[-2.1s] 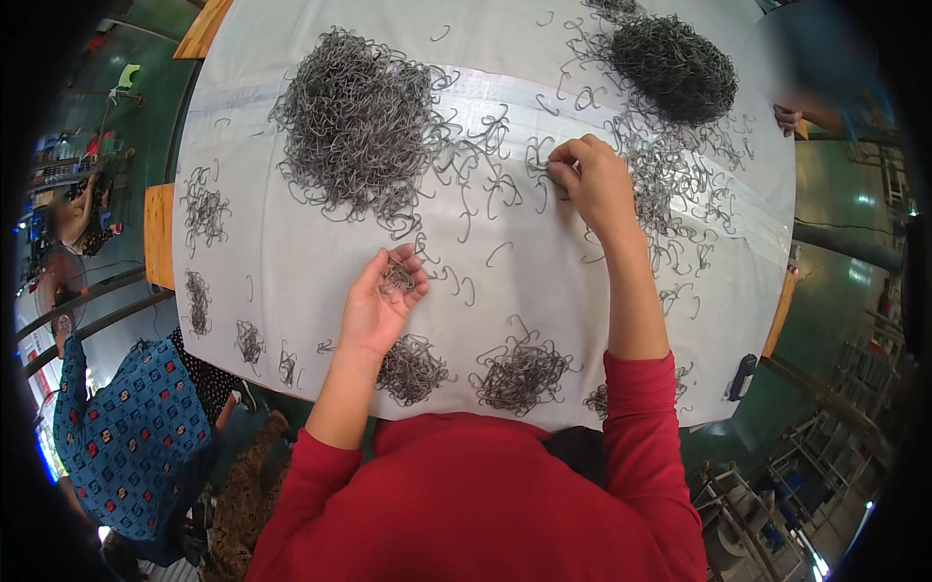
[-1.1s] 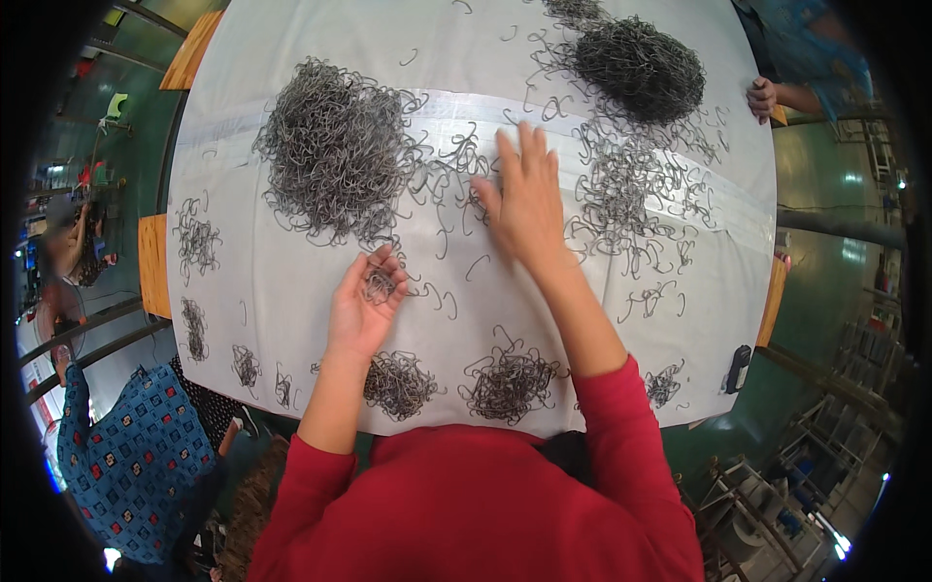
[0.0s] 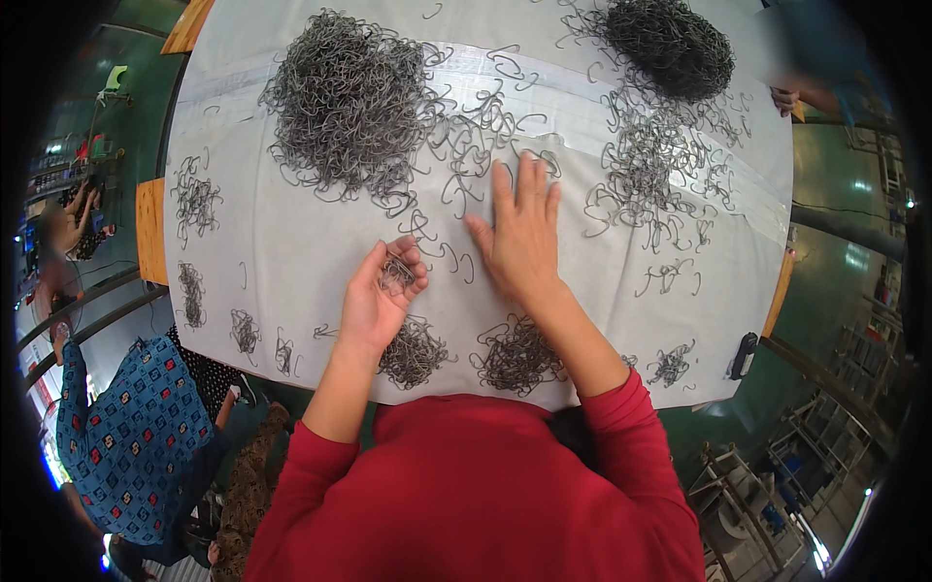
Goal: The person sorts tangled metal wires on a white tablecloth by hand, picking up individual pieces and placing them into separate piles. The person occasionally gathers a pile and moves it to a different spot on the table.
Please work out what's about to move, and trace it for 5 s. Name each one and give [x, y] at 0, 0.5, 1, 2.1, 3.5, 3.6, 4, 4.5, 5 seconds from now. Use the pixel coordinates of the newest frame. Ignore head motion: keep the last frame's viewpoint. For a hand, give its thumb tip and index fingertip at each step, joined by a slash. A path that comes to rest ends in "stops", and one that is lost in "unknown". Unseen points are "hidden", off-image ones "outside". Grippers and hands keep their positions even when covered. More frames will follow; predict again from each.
small bunch of metal wire hooks: [398, 271] [369, 282] [372, 280] [369, 281] [446, 230] [411, 225] [332, 253] stops
loose cluster of metal wire hooks: [484, 131] [473, 144] [473, 144] [473, 144] [473, 144] [473, 144] [475, 153] [400, 117] hidden
left hand: [377, 244]/[408, 241] [350, 255]/[380, 252] [353, 254]/[383, 251] [349, 256]/[380, 249] [440, 197]/[471, 200] [401, 191]/[434, 189] [314, 231]/[336, 218] [314, 230]/[340, 218] [313, 226]/[335, 212]
right hand: [472, 215]/[497, 160] [527, 170]/[528, 163] [572, 172]/[569, 155] [597, 94]/[602, 101] [605, 220]/[607, 187] [580, 207]/[582, 171] [484, 205]/[521, 148] [381, 106]/[400, 52] [501, 188]/[532, 141]

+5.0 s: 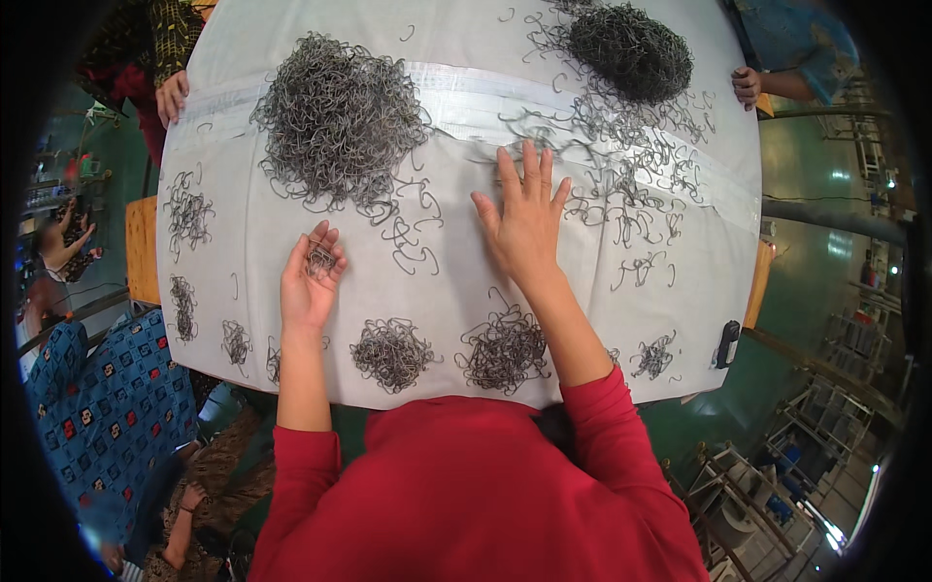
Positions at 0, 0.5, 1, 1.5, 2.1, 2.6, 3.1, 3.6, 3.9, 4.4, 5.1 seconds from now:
small bunch of metal wire hooks: [320, 259] [322, 260] [327, 251] [326, 256] [328, 258] [343, 258] [428, 243] [453, 238] [455, 235] [419, 265] [403, 286]
loose cluster of metal wire hooks: [542, 148] [513, 152] [515, 170] [468, 165] [455, 184] [481, 177] stops
left hand: [303, 238]/[324, 225] [302, 239]/[324, 228] [308, 235]/[328, 222] [307, 236]/[330, 222] [305, 235]/[330, 223] [326, 235]/[352, 223] [412, 214]/[440, 212] [441, 207]/[472, 209] [441, 207]/[469, 207] [407, 236]/[432, 240] [384, 251]/[414, 254]
right hand: [478, 196]/[505, 152] [498, 195]/[525, 151] [522, 219]/[535, 178] [453, 217]/[460, 172] [456, 166]/[455, 153] [468, 146]/[469, 152] [513, 176]/[515, 169] [513, 177]/[518, 177] [525, 162]/[525, 156] [516, 161]/[508, 158] [545, 212]/[543, 204]

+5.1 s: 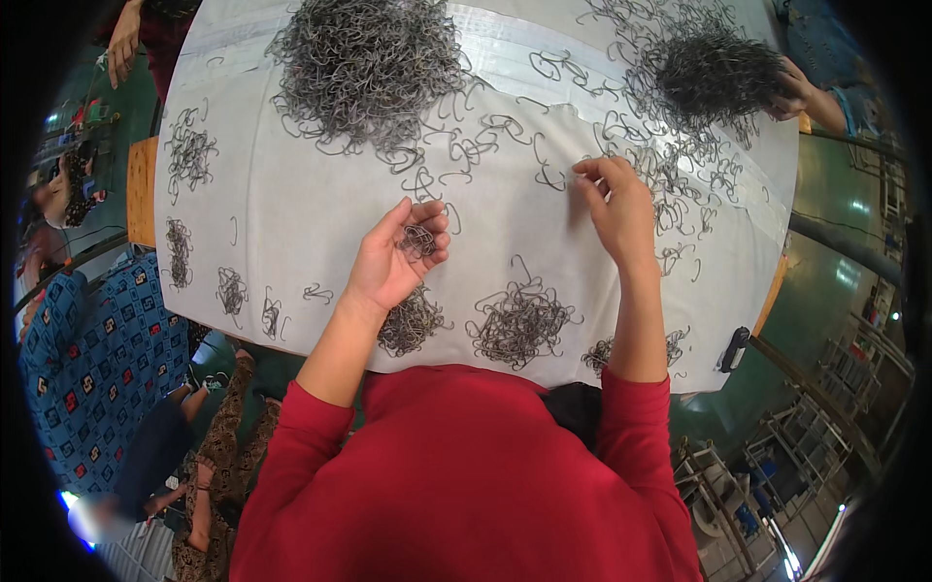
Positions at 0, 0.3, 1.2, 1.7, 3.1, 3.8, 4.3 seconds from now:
small bunch of metal wire hooks: [418, 242] [420, 233] [339, 233] [335, 234] hidden [337, 233] [341, 231]
loose cluster of metal wire hooks: [502, 138] [502, 138] [502, 135] [557, 153] [525, 150] [492, 151] [492, 151]
single metal wire hook: hidden hidden hidden hidden hidden [596, 113] [530, 259]
left hand: [400, 201]/[434, 207] [405, 194]/[444, 198] [317, 206]/[345, 196] [314, 207]/[341, 194] unknown
right hand: [581, 180]/[580, 172] [520, 142]/[522, 135] [487, 161]/[523, 116] [500, 199]/[536, 149] [489, 222]/[508, 170] [597, 116]/[602, 126] [542, 256]/[547, 245]

